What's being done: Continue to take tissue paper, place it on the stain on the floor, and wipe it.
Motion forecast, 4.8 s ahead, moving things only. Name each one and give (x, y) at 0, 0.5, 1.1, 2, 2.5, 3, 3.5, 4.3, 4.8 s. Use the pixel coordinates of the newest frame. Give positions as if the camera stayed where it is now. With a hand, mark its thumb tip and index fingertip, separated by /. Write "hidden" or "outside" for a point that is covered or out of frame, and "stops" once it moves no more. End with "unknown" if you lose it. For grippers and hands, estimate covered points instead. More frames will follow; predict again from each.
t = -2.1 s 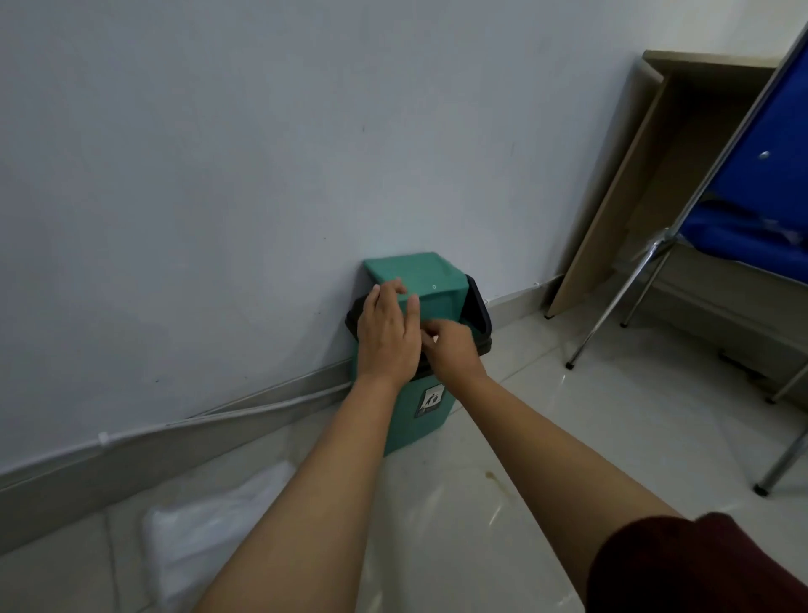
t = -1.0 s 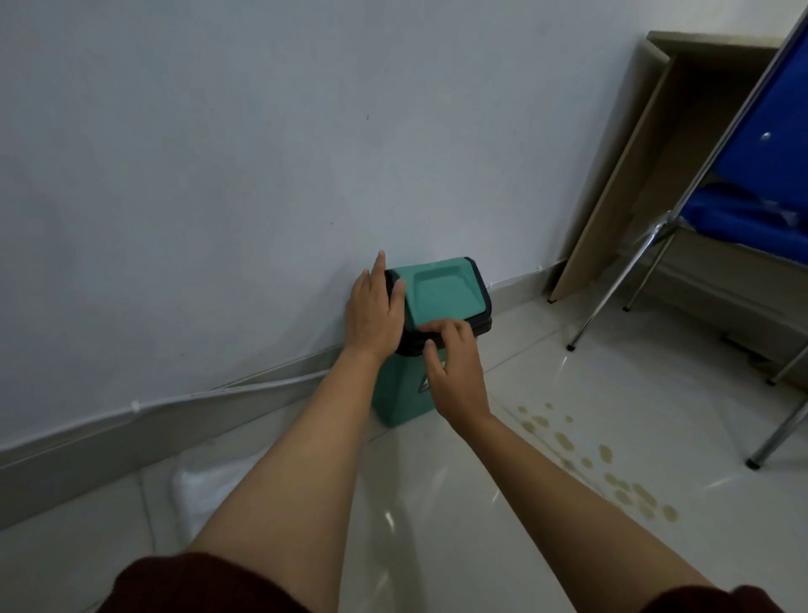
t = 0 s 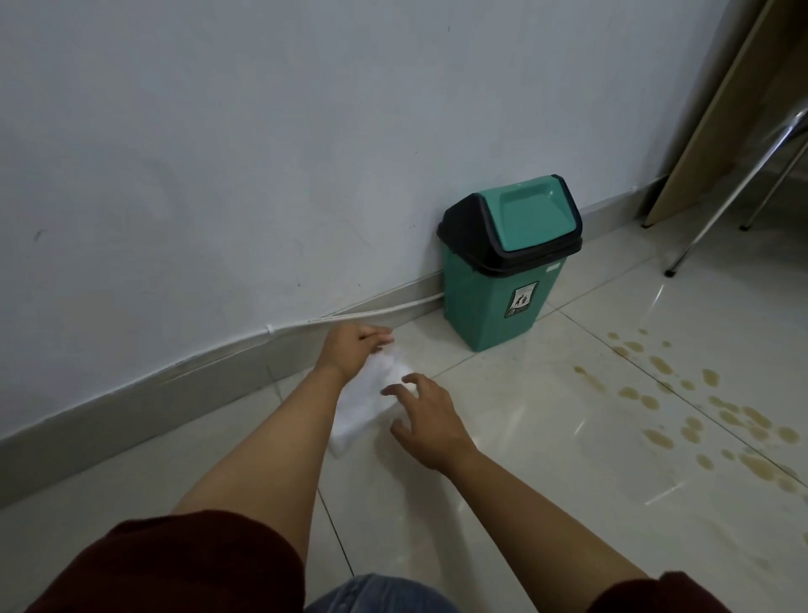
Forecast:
white tissue sheet: (375, 377) (377, 372) (390, 302) (686, 303) (794, 530) (801, 560) (783, 545) (747, 513) (747, 513)
soft plastic tissue pack: (366, 402) (363, 399) (369, 396) (350, 391) (343, 389) stops
left hand: (388, 340)/(392, 338) (389, 356)/(376, 374) (366, 248)/(369, 272) (629, 260)/(611, 257) (705, 470)/(685, 449) (723, 521)/(727, 496) (723, 508)/(701, 464) (429, 390)/(397, 369) (372, 411)/(303, 426)
right hand: (388, 417)/(385, 387) (398, 420)/(390, 391) (395, 429)/(386, 403) (744, 275)/(723, 280) outside outside outside (516, 427)/(510, 416) (345, 396)/(330, 356)

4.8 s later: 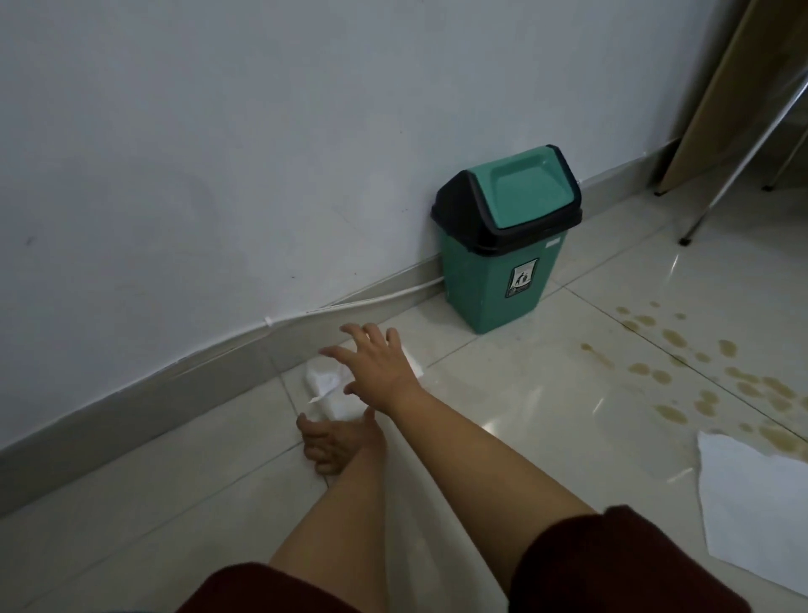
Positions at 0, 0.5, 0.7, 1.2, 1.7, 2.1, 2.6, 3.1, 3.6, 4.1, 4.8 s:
white tissue sheet: (331, 379) (364, 361) (372, 358) (369, 340) (372, 336) (398, 277) (464, 292) (627, 285) (783, 301) (801, 369) (724, 403)
soft plastic tissue pack: (347, 386) (363, 379) (370, 378) (372, 381) (377, 378) (375, 378) (367, 384) stops
left hand: (373, 398)/(306, 416) (397, 385)/(321, 362) (387, 390)/(318, 364) (384, 395)/(318, 368) (382, 396)/(318, 350) (384, 401)/(317, 355) (421, 377)/(356, 312) (577, 248)/(558, 283) (709, 241)/(674, 263) (740, 309)/(711, 326) (668, 370)/(654, 371)
right hand: (344, 385)/(327, 346) (381, 334)/(382, 338) (377, 323)/(380, 330) (405, 300)/(402, 306) (402, 302)/(402, 313) (432, 237)/(427, 248) (496, 231)/(492, 244) (627, 193)/(624, 209) outside outside (779, 395)/(777, 396)

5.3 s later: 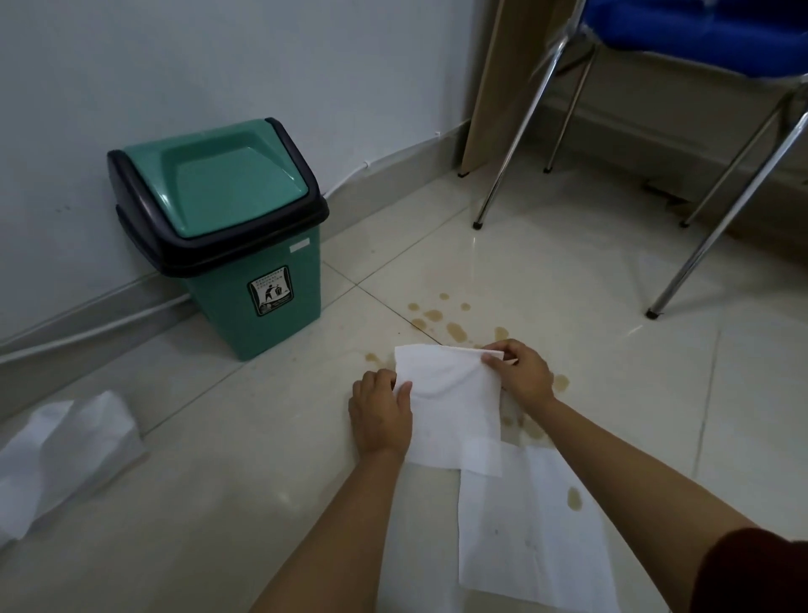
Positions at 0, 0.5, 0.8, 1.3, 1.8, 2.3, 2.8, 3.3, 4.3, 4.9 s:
white tissue sheet: (449, 407) (433, 398) (420, 401) stops
white tissue sheet: (35, 465) (35, 465) (35, 465) (35, 465) (35, 465) outside outside outside (265, 202) (535, 353)
soft plastic tissue pack: (69, 461) (69, 461) (69, 461) (69, 461) (69, 461) (46, 467) (72, 453) (58, 475) (97, 445) (97, 445)
left hand: (404, 377)/(395, 380) (366, 374)/(353, 356) (298, 314)/(297, 303) outside outside (12, 414)/(12, 424) outside outside (207, 153)/(229, 154) (495, 354)/(491, 351)
right hand: (485, 356)/(483, 353) (476, 337)/(479, 325) (429, 309)/(419, 304) (145, 350)/(151, 355) (18, 352)/(37, 363) (38, 462)/(73, 384) (81, 474)/(113, 421) (122, 401)/(134, 382) (312, 142)/(322, 148) (575, 338)/(568, 336)

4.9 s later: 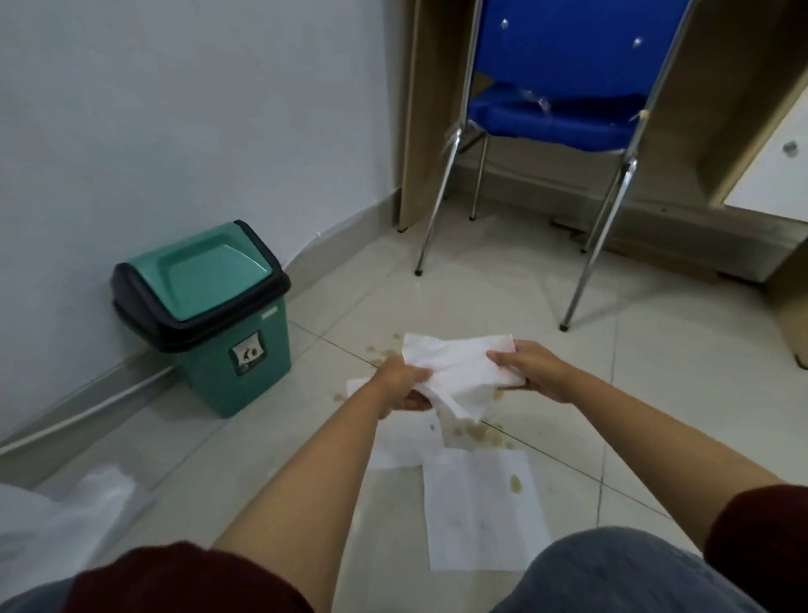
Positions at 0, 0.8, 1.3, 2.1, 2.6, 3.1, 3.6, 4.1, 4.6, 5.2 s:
white tissue sheet: (484, 509) (484, 509) (484, 509) (484, 509) (485, 524) (478, 486) (452, 467) (412, 451) (398, 433) (368, 446)
white tissue sheet: (404, 434) (404, 434) (404, 434) (404, 434) (383, 420) (384, 417) (373, 417) (336, 412) (317, 407) (286, 427)
white tissue sheet: (461, 370) (472, 433) (453, 433) (451, 438) (454, 430) (438, 427) (411, 423) (371, 420) (353, 409) (322, 429)
left hand: (430, 375)/(429, 374) (424, 434)/(425, 419) (452, 438)/(445, 403) (448, 442)/(442, 410) (426, 425)/(407, 388) (422, 424)/(409, 386) (404, 410)/(394, 380) (359, 400)/(348, 377) (337, 396)/(329, 372) (304, 413)/(294, 390)
right hand: (488, 355)/(486, 354) (494, 402)/(498, 398) (463, 425)/(474, 393) (467, 433)/(480, 403) (459, 445)/(494, 418) (446, 417)/(461, 389) (415, 406)/(423, 379) (373, 398)/(373, 371) (352, 388)/(353, 363) (316, 408)/(312, 383)

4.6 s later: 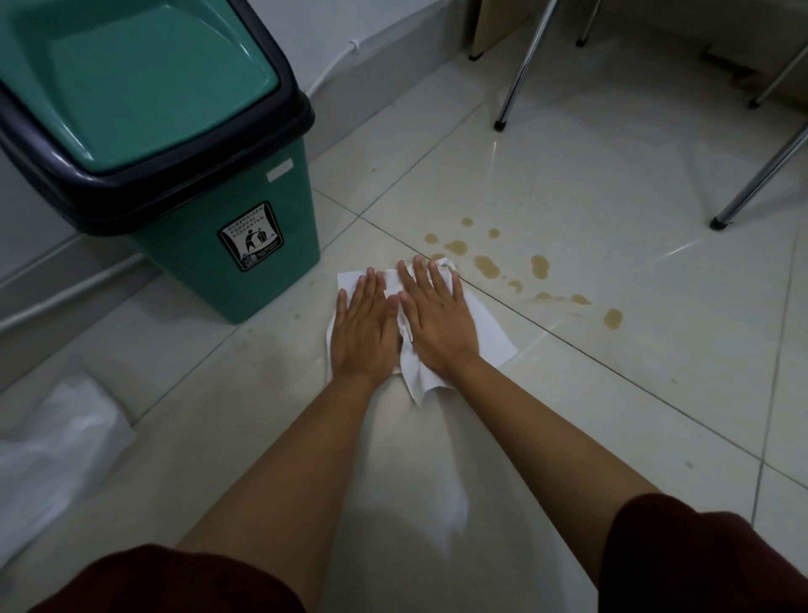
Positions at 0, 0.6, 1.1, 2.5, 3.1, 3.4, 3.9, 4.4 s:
white tissue sheet: (461, 354) (420, 372) (494, 452) hidden hidden hidden hidden hidden
white tissue sheet: (360, 322) (317, 345) (388, 392) hidden hidden hidden hidden hidden
white tissue sheet: (409, 326) (366, 351) (442, 406) (501, 448) (649, 508) (668, 516) (638, 444) (574, 410)
left hand: (387, 306)/(374, 270) (341, 327)/(325, 293) (432, 384)/(418, 336) (480, 404)/(462, 364) (655, 468)/(627, 417) (645, 496)/(634, 447) (624, 435)/(625, 387) (552, 393)/(551, 349)
right hand: (407, 297)/(408, 259) (358, 322)/(351, 285) (443, 376)/(445, 330) (496, 401)/(501, 358) (640, 461)/(670, 419) (693, 495)/(693, 444) (656, 429)/(669, 386) (587, 396)/(596, 353)

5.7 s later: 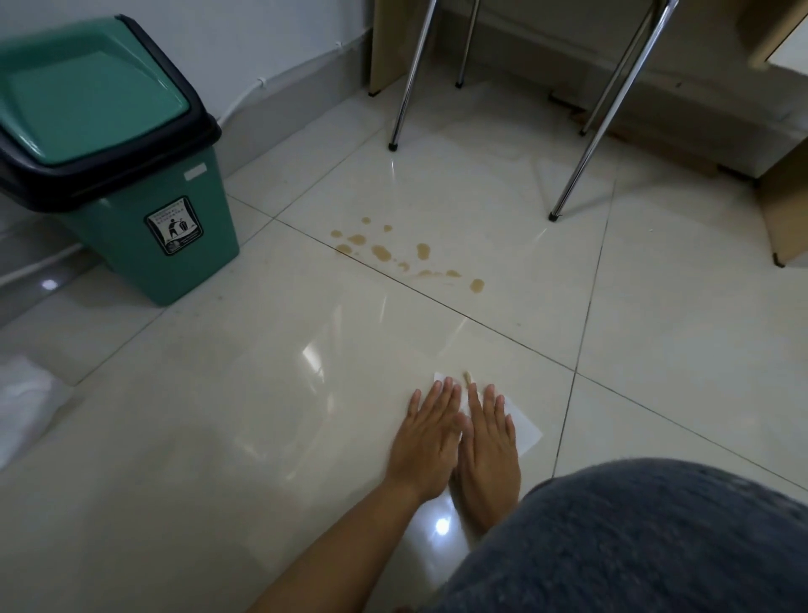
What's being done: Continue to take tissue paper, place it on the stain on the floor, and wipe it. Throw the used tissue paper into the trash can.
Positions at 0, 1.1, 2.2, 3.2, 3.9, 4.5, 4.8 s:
green swing lid of trash can: (83, 91) (83, 91) (83, 91) (83, 91) (56, 60) (60, 68) (79, 92)
white tissue sheet: (472, 420) (364, 361) outside outside (8, 128) (8, 128) hidden
left hand: (456, 420)/(453, 383) (298, 266)/(342, 296) outside outside/(24, 41) outside/(15, 31) outside outside/(6, 78)
right hand: (469, 420)/(480, 382) (369, 328)/(354, 324) outside outside/(124, 17) (78, 116)/(143, 169) (91, 16)/(104, 88) (76, 42)/(89, 103)

